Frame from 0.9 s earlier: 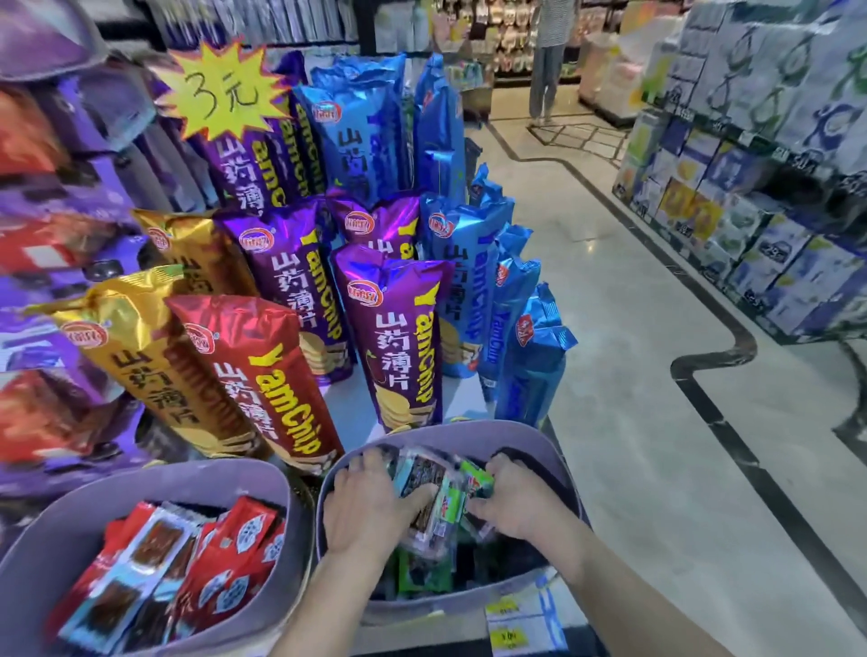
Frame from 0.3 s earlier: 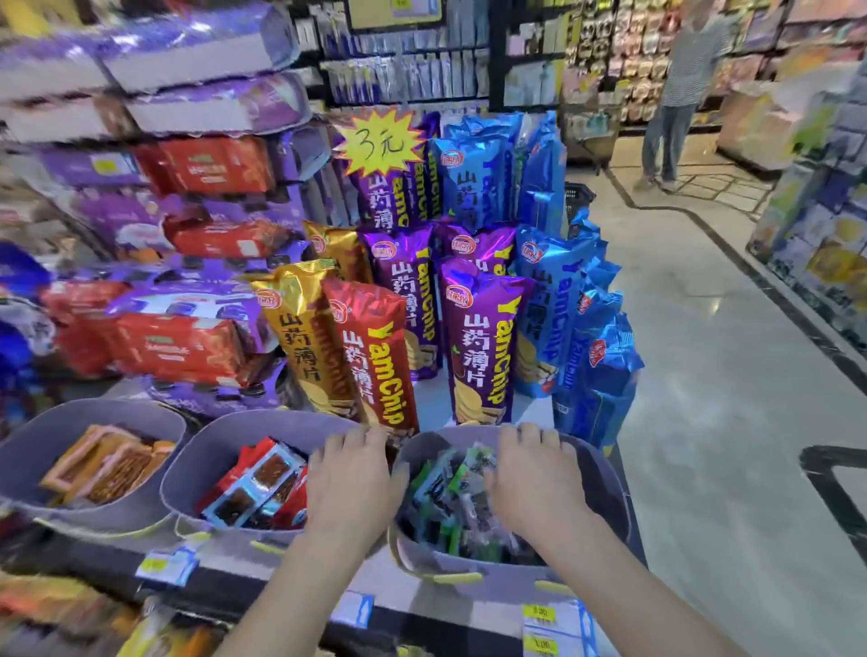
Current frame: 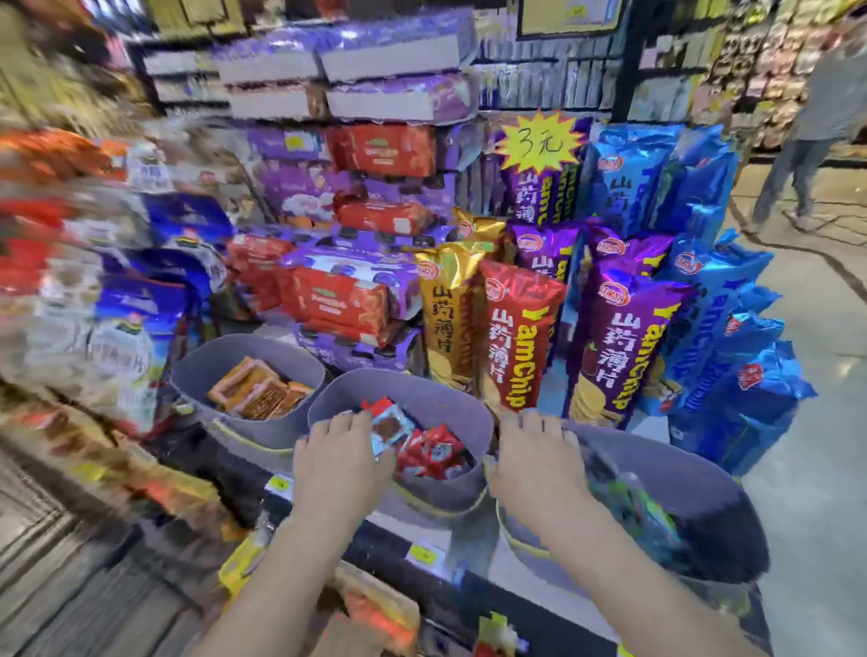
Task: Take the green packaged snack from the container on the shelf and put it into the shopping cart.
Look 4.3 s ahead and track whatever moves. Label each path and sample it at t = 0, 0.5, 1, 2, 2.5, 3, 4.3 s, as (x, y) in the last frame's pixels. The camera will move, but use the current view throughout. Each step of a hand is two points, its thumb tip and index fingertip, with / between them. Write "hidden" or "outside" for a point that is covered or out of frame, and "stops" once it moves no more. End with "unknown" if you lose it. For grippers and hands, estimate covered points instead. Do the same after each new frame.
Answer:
left hand: (394, 439)/(370, 412) outside outside outside outside outside outside
right hand: (493, 450)/(507, 418) (142, 522)/(177, 479) outside outside outside outside outside

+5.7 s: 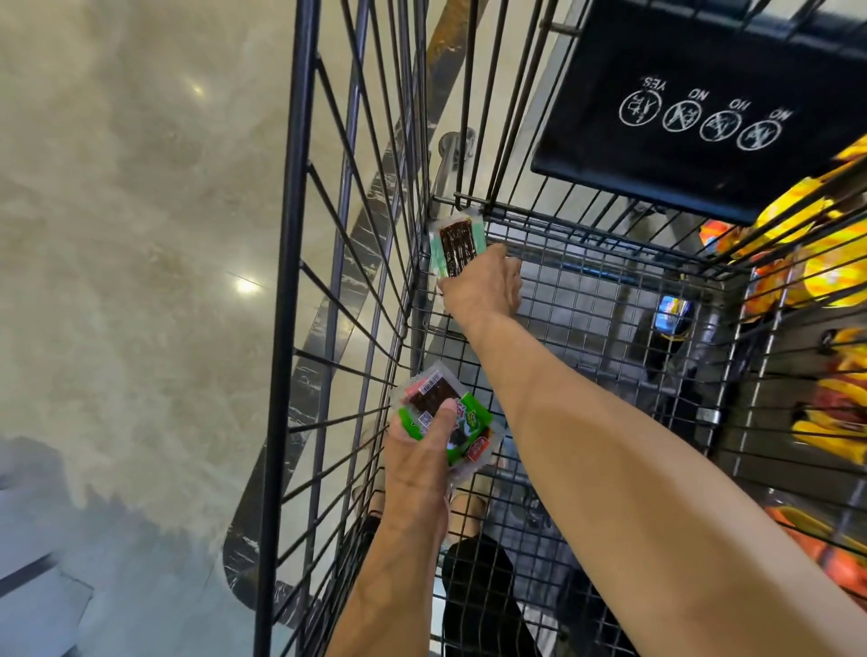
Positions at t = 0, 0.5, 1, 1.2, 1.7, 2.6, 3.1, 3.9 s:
bright green snack packet: (447, 419) (449, 420) (480, 419) (524, 517) hidden hidden hidden hidden
pale green packet of dark snack strips: (458, 245) (457, 248) (645, 366) outside hidden hidden hidden hidden
left hand: (455, 401)/(444, 383) (456, 402)/(445, 390) (493, 397)/(479, 376) (562, 479)/(539, 417) unknown
right hand: (442, 281)/(486, 257) (444, 280)/(482, 257) (583, 386)/(607, 358) (750, 617)/(775, 550) unknown

